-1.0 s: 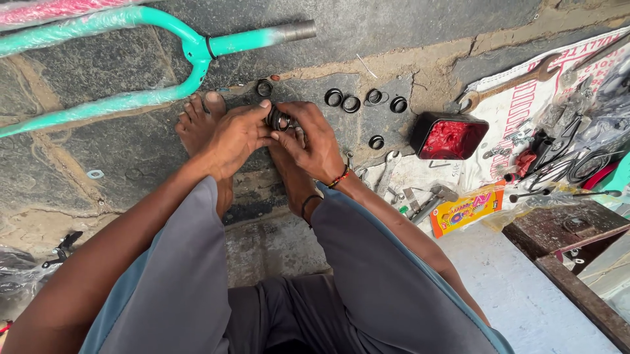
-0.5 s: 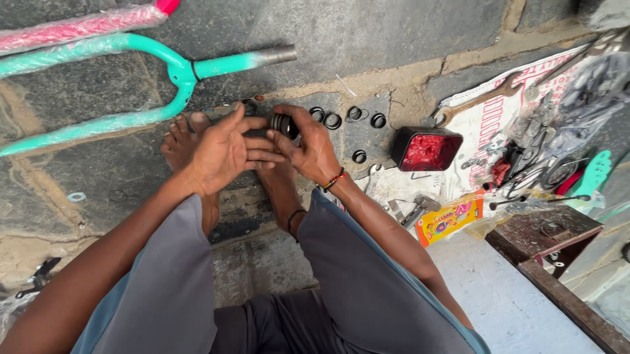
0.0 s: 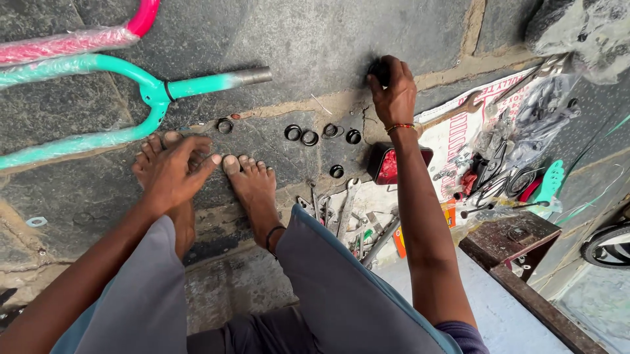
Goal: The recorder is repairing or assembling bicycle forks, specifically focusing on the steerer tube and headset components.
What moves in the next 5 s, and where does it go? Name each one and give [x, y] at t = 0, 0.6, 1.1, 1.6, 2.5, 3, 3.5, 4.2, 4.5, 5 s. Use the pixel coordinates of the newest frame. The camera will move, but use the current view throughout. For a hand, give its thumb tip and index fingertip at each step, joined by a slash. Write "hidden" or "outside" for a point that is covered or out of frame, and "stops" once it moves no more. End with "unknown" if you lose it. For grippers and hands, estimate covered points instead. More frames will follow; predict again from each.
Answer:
stack of black headset rings: [380, 71] [403, 69] [413, 67] [395, 69] stops
black headset cup: [353, 137] [353, 137] [353, 137] [353, 137] [353, 137] [353, 137] [353, 137] [347, 146] [354, 167] hidden
left hand: [215, 161]/[206, 144] [212, 153]/[203, 136] [210, 150]/[201, 135] [211, 152]/[200, 138] [199, 154]/[198, 141] [200, 157]/[198, 142] [201, 153]/[198, 140] [198, 154]/[196, 140] [200, 157]/[198, 142] [204, 157]/[204, 145]
right hand: [371, 77]/[384, 59] [391, 65]/[413, 54] [407, 72]/[421, 52] [381, 90]/[392, 80] [301, 147]/[306, 138] [287, 147]/[287, 128] [335, 178]/[344, 168] [340, 152]/[347, 138] [354, 151]/[349, 144] [332, 149]/[334, 135]

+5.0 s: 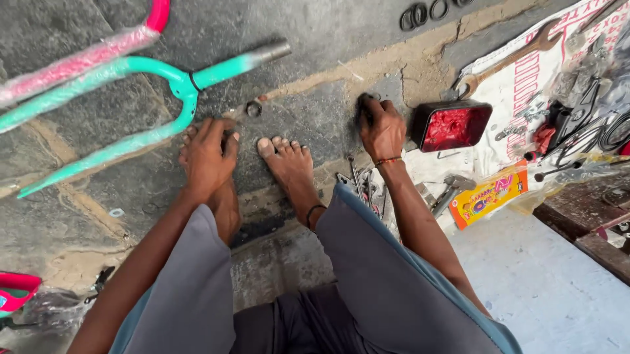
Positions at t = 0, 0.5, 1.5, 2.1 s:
left hand: [234, 138]/[232, 127] [214, 130]/[211, 125] [184, 144]/[180, 141] [200, 146]/[198, 140]
right hand: [364, 113]/[365, 98] [259, 128]/[250, 110] [555, 84]/[555, 94] [377, 6]/outside

